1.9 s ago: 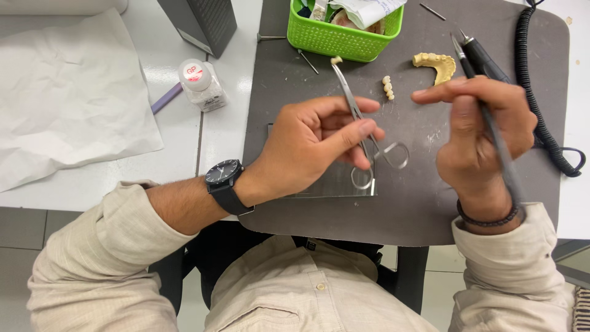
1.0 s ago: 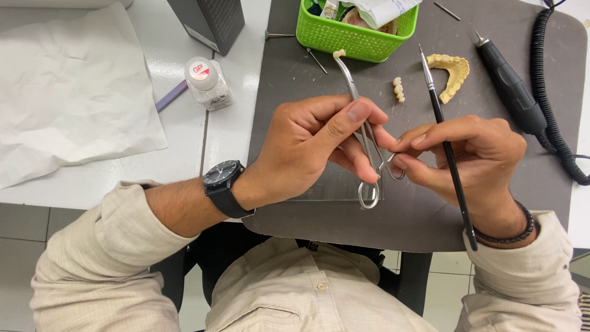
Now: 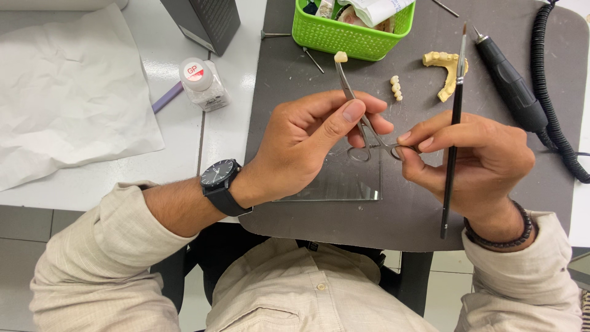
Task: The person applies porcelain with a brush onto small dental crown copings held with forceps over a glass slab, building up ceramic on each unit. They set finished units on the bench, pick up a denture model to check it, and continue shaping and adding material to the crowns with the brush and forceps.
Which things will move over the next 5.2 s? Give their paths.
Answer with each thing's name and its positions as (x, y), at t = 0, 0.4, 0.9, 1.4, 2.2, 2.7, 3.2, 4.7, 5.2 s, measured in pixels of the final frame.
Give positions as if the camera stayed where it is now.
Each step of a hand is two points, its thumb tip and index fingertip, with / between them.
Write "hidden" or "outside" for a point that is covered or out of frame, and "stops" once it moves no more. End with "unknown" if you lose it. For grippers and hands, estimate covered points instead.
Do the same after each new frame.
curved metal forceps: (356, 109) (376, 118) (391, 118) (409, 127) (459, 119) (487, 126) (472, 120) (460, 117) (449, 106)
small ivory dental crown: (341, 57) (354, 78) (368, 79) (391, 92) (442, 91) (472, 87) (463, 91) (464, 82) (443, 66)
thin black-handled brush: (454, 131) (449, 141) (452, 159) (500, 168) (570, 176) (572, 160) (556, 150) (583, 167) (537, 171)
left hand: (354, 112)/(376, 114) (375, 117)/(390, 107) (390, 115)/(406, 110) (409, 129)/(427, 125) (463, 123)/(477, 123) (486, 122)/(498, 136) (472, 121)/(482, 133) (467, 114)/(480, 117) (455, 97)/(466, 105)
right hand: (400, 146)/(424, 139) (395, 151)/(419, 150) (398, 173)/(424, 167) (460, 172)/(472, 161) (544, 177)/(566, 154) (538, 150)/(561, 136) (527, 142)/(538, 126) (565, 158)/(578, 140) (469, 174)/(507, 152)

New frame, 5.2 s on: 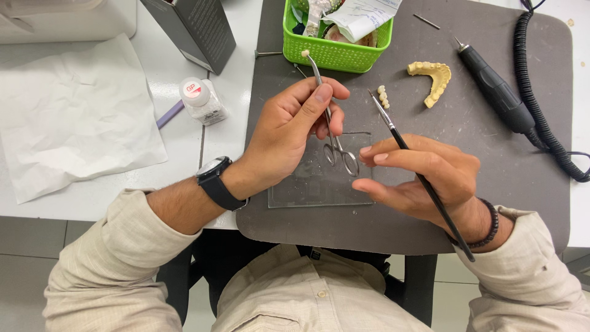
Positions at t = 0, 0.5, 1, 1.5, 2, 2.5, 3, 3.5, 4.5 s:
curved metal forceps: (324, 101) (321, 99) (323, 100) (324, 101) (333, 111) (337, 113) (350, 129) (357, 148) (365, 148)
small ivory dental crown: (305, 53) (295, 48) (294, 46) (295, 46) (303, 61) (307, 64) (320, 84) (333, 103) (345, 107)
thin black-handled brush: (420, 175) (419, 171) (409, 175) (404, 178) (422, 186) (418, 190) (442, 177) (437, 137) (428, 126)
left hand: (323, 89)/(347, 99) (316, 83)/(339, 98) (316, 82)/(344, 90) (317, 84)/(345, 88) (324, 94)/(349, 106) (328, 97)/(356, 103) (343, 112)/(358, 130) (352, 132)/(366, 147) (361, 133)/(371, 150)
right hand: (355, 181)/(383, 152) (356, 177)/(382, 152) (349, 176)/(370, 156) (345, 174)/(366, 159) (361, 188)/(384, 172) (359, 191)/(379, 175) (408, 177)/(419, 153) (405, 129)/(405, 112) (391, 118)/(390, 109)

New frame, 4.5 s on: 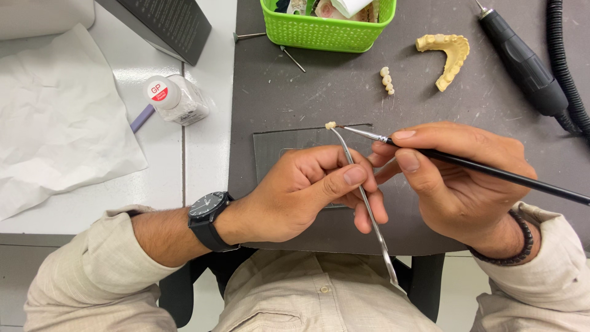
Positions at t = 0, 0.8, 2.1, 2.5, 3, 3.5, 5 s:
curved metal forceps: (361, 191) (364, 186) (361, 176) (363, 175) (363, 181) (363, 183) (356, 177)
small ivory dental crown: (330, 125) (334, 124) (325, 112) (328, 112) (330, 116) (326, 116) (321, 114)
thin black-handled brush: (468, 164) (466, 162) (388, 122) (396, 121) (390, 122) (394, 123) (452, 148)
left hand: (355, 169)/(372, 191) (358, 166)/(374, 188) (358, 167)/(378, 169) (359, 167)/(378, 169) (358, 173)/(378, 176) (355, 172)/(376, 176) (348, 170)/(367, 176)
right hand: (404, 145)/(403, 130) (405, 142)/(404, 130) (400, 93)/(392, 78) (395, 98)/(389, 80) (400, 100)/(390, 83) (402, 99)/(392, 81) (403, 131)/(405, 121)

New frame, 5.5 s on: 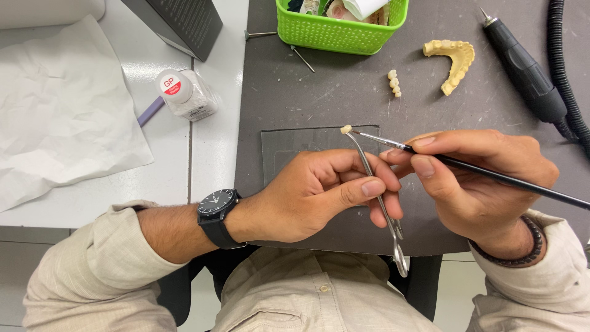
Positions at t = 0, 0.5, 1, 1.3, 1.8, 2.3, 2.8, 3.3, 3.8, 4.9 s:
curved metal forceps: (378, 192) (378, 192) (375, 190) (375, 189) (380, 188) (385, 189) (388, 190) (373, 166) (353, 138) (363, 128)
small ivory dental crown: (346, 129) (346, 129) (343, 125) (339, 122) (342, 120) (352, 122) (356, 125) (344, 102) (325, 78) (368, 147)
thin black-handled brush: (475, 169) (474, 169) (504, 140) (465, 134) (413, 126) (475, 126) (410, 130) (543, 107) (467, 155) (442, 155)
left hand: (372, 186)/(394, 189) (373, 186)/(389, 194) (368, 181)/(391, 185) (368, 175)/(391, 182) (373, 176)/(393, 182) (380, 177)/(402, 184) (384, 182)/(404, 190) (373, 156)/(392, 161) (356, 132)/(370, 129) (378, 145)/(396, 132)
right hand: (421, 147)/(422, 138) (424, 146)/(422, 137) (463, 123)/(468, 104) (452, 93)/(461, 81) (415, 103)/(412, 89) (425, 113)/(426, 88) (440, 108)/(427, 87) (480, 82)/(479, 67) (422, 142)/(431, 132) (385, 149)/(408, 138)

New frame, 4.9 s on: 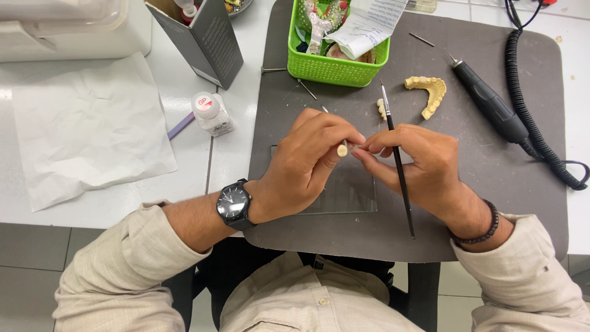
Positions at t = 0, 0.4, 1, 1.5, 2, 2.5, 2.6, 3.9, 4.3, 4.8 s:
curved metal forceps: (338, 136) (340, 139) (323, 108) (325, 110) (325, 113) (325, 108) (325, 108) (326, 111) (325, 110) (318, 102)
small ivory dental crown: (342, 150) (345, 143) (326, 89) (327, 92) (335, 108) (346, 129) (346, 129) (348, 136) (347, 135) (337, 108)
thin black-handled brush: (397, 158) (400, 158) (401, 164) (403, 165) (412, 163) (490, 170) (488, 168) (474, 178) (482, 176) (485, 163)
left hand: (347, 146)/(357, 137) (344, 144)/(355, 134) (331, 110)/(338, 101) (332, 111)/(340, 100) (336, 117)/(345, 108) (335, 128)/(349, 116) (335, 128)/(349, 117) (337, 131)/(351, 119) (336, 130)/(351, 118) (334, 115)/(341, 99)
right hand: (357, 154)/(372, 145) (362, 149)/(374, 144) (366, 155)/(377, 146) (370, 153)/(379, 143) (383, 144)/(388, 120) (443, 147)/(430, 133) (441, 148)/(434, 136) (419, 164)/(423, 146) (443, 162)/(444, 145) (459, 160)/(461, 140)

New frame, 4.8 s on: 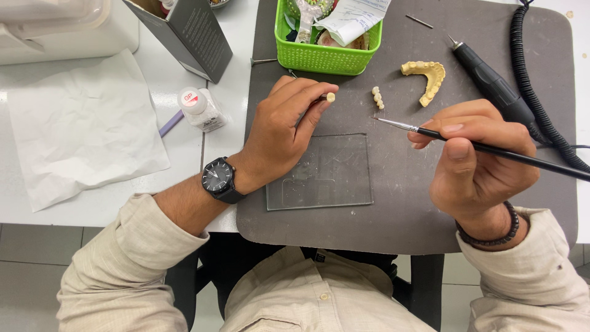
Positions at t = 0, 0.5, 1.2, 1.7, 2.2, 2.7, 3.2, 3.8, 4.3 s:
curved metal forceps: (311, 91) (314, 96) (345, 139) (344, 145) (306, 88) (334, 112) (336, 115) stops
small ivory dental crown: (331, 97) (338, 96) (329, 79) (330, 82) (328, 112) (348, 141) stops
thin black-handled brush: (485, 148) (480, 137) (391, 102) (375, 112) (422, 116) (394, 148) stops
left hand: (328, 104)/(335, 87) (327, 105)/(331, 87) (349, 156)/(369, 153) (348, 159)/(369, 154) (318, 110)/(327, 95) (341, 131)/(351, 115) (345, 135)/(353, 119) (347, 134)/(357, 115) (349, 136)/(359, 115)
right hand: (457, 146)/(459, 125) (450, 136)/(453, 112) (398, 88)/(399, 72) (397, 96)/(389, 78) (403, 95)/(403, 87) (354, 134)/(369, 130) (355, 135)/(373, 135) stops

